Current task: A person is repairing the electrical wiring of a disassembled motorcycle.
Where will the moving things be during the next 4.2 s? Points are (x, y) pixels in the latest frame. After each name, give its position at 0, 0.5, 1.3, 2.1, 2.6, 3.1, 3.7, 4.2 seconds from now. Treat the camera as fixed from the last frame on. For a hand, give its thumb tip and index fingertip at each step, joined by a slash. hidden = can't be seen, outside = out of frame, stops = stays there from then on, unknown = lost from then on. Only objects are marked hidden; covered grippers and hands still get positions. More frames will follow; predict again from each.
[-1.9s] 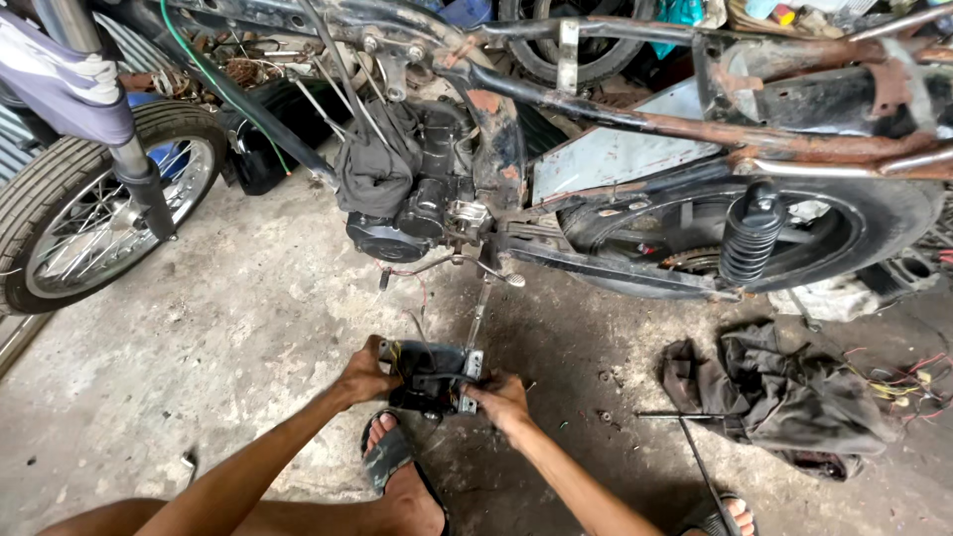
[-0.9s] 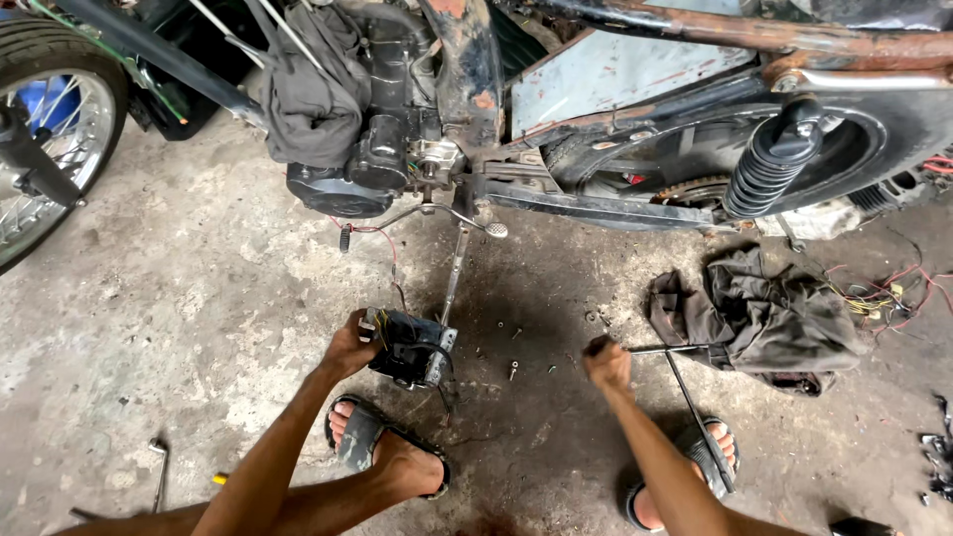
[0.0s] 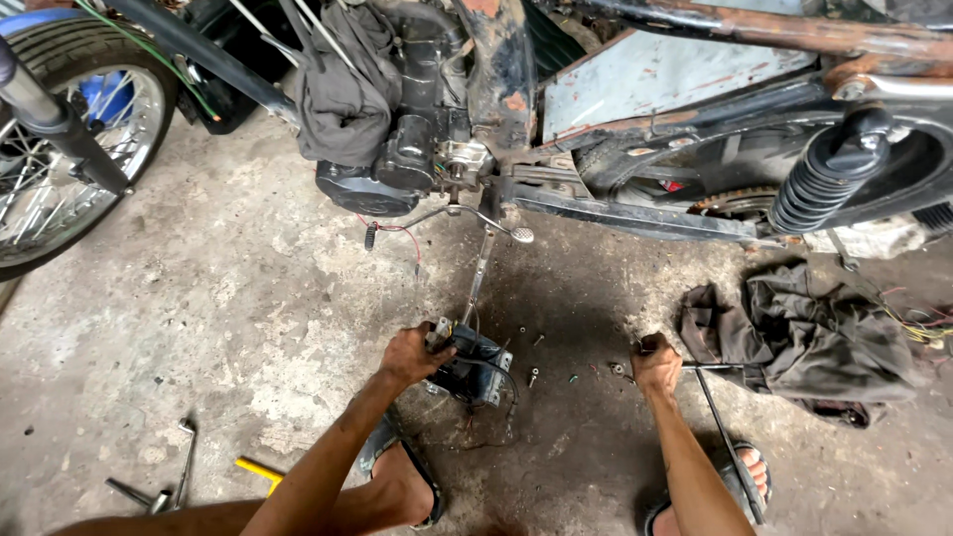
black battery box with metal bracket and wires: (471, 368) (475, 374) (477, 378) (469, 366) (469, 366) (470, 368) (467, 368) (445, 349)
left hand: (453, 354)/(436, 337) (476, 322)/(459, 300) (471, 331)/(453, 305) (454, 334)/(450, 318) (455, 332)/(450, 317) (455, 333)/(452, 319) (454, 331)/(451, 317) (481, 375)/(478, 340)
right hand: (639, 345)/(645, 346) (577, 364)/(577, 365) (500, 371)/(511, 369) (586, 360)/(594, 366) (591, 377)/(602, 374) (495, 410)/(498, 404) (498, 355)/(506, 361) (487, 364)/(491, 361)

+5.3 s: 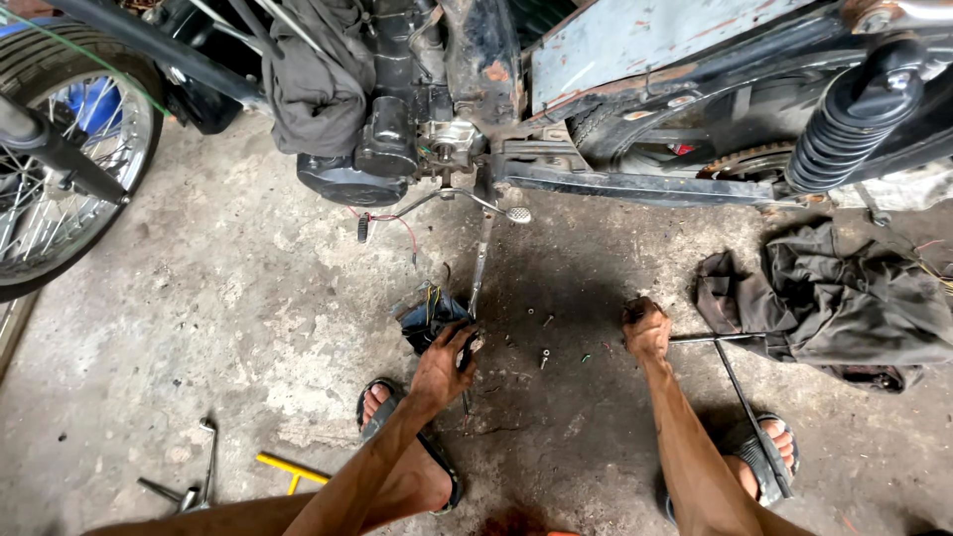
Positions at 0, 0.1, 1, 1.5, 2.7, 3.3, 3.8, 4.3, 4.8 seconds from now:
right hand: (626, 314)/(629, 308) (627, 312)/(632, 302) (488, 348)/(490, 346) (496, 337)/(498, 337) (476, 347)/(477, 335) (472, 346)/(474, 333) (478, 346)/(481, 333) (637, 316)/(635, 313) (584, 318)/(588, 314)

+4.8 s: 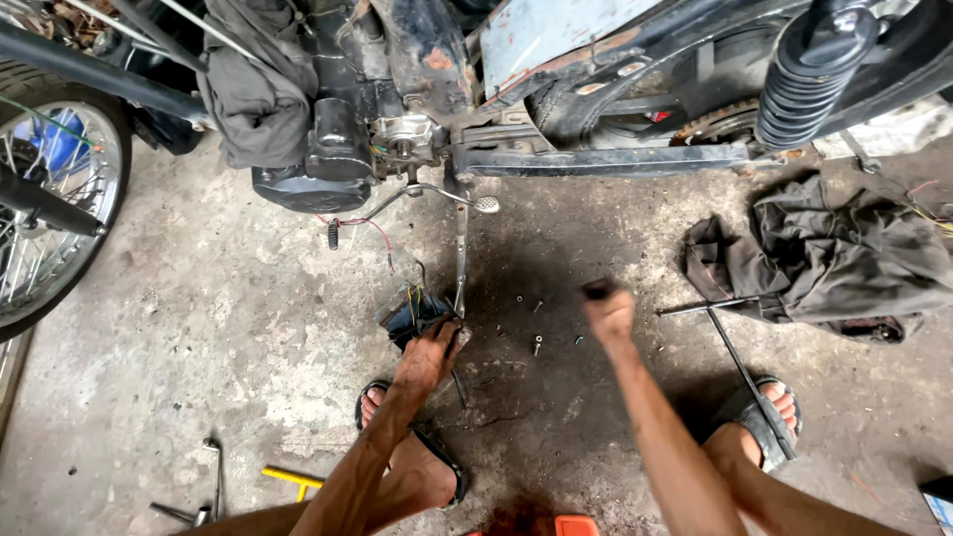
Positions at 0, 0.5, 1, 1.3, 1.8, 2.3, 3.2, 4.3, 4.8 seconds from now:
left hand: (459, 340)/(460, 325) (443, 339)/(441, 328) (439, 341)/(436, 330) (439, 340)/(438, 328) (446, 346)/(448, 331) (449, 345)/(449, 328) (452, 346)/(453, 330) (442, 347)/(446, 331) (443, 348)/(445, 337)
right hand: (575, 298)/(579, 294) (448, 339)/(455, 333) (449, 335)/(455, 326) (453, 323)/(452, 328) (456, 321)/(450, 333) (460, 333)/(461, 330) (472, 329)/(461, 341) (455, 329)/(449, 352) (452, 330)/(448, 351)

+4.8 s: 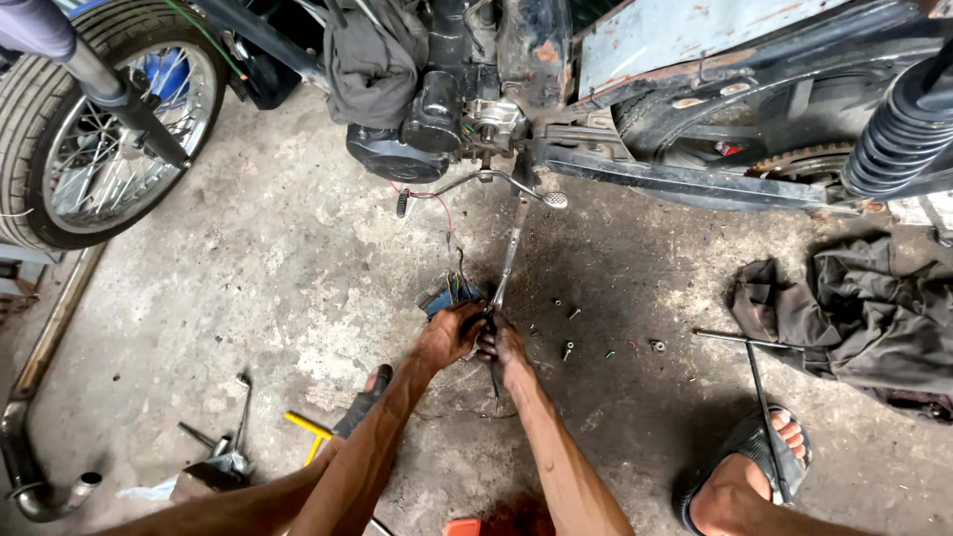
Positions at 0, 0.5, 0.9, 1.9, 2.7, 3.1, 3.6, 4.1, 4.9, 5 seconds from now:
left hand: (487, 325)/(490, 315) (486, 327)/(491, 316) (489, 323)/(492, 311) (561, 372)/(565, 361) (534, 369)/(534, 356) (544, 363)/(539, 354) (512, 361)/(517, 362) (506, 357)/(506, 353) (491, 355)/(489, 350) (491, 351)/(489, 346)
right hand: (496, 310)/(488, 330) (506, 310)/(494, 329) (501, 304)/(491, 327) (653, 342)/(661, 342) (536, 360)/(540, 360) (538, 356)/(548, 349) (523, 350)/(531, 349) (510, 351)/(515, 349) (494, 354)/(499, 351) (491, 352)/(496, 348)

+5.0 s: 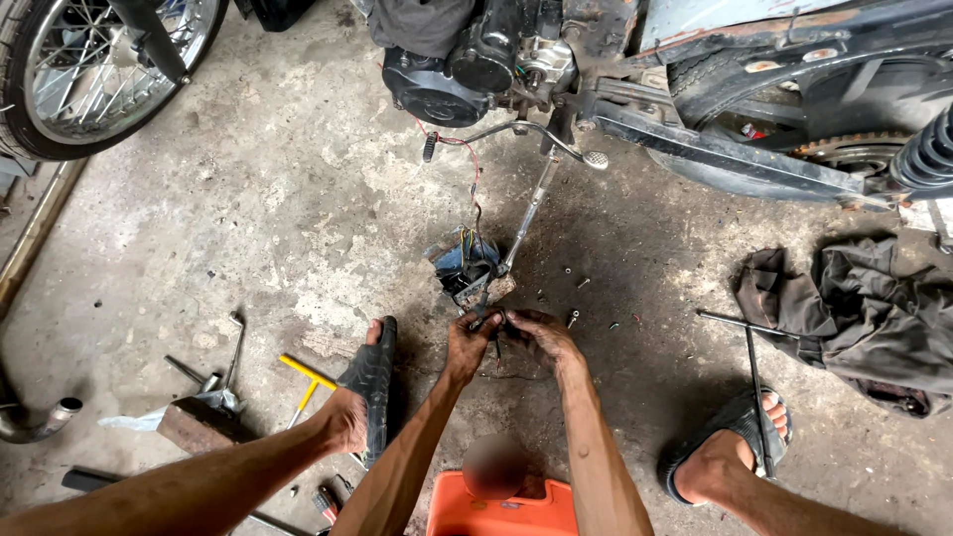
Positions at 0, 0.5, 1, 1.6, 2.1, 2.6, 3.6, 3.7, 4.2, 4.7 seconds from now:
left hand: (504, 314)/(502, 308) (461, 316)/(465, 317) (460, 308)/(464, 297) (464, 311)/(463, 298) (463, 308)/(465, 297) stops
right hand: (503, 315)/(506, 312) (485, 309)/(489, 309) (478, 308)/(478, 305) (477, 304)/(477, 306) (472, 307)/(472, 302) (471, 308)/(473, 304) (470, 312)/(472, 306) (475, 309)/(474, 309) stops

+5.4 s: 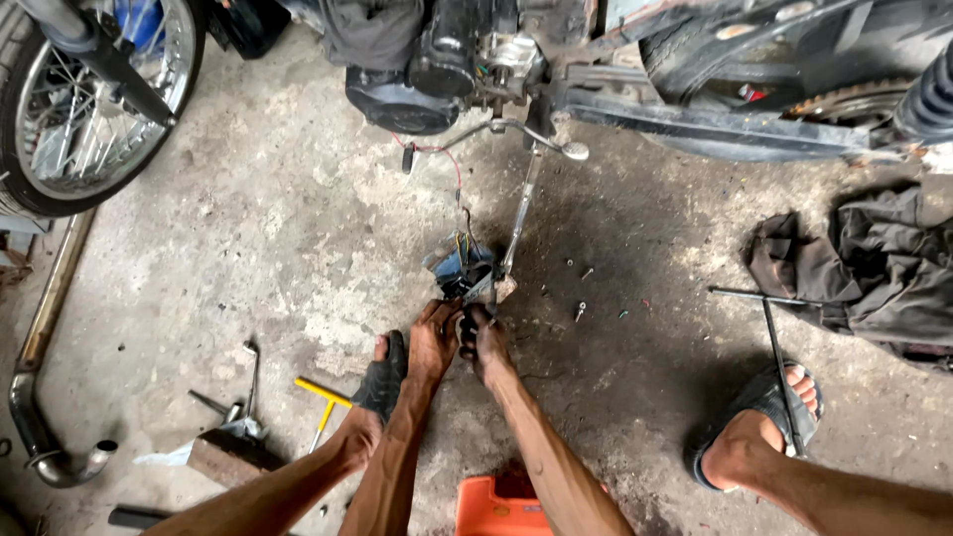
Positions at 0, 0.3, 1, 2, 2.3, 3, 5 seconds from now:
black battery box with metal bracket and wires: (471, 274) (471, 271) (472, 272) (470, 271) (471, 272) (502, 308) (515, 310)
left hand: (459, 302)/(462, 301) (462, 306)/(464, 303) (462, 306)/(463, 303) (458, 305)/(465, 298) (468, 309)/(470, 303) (486, 374)/(505, 354) (602, 279)/(606, 271)
right hand: (473, 303)/(471, 320) (473, 303)/(472, 317) (474, 300)/(469, 317) (475, 303)/(471, 312) (479, 302)/(475, 320) (583, 302)/(587, 307) (483, 295)/(486, 285)

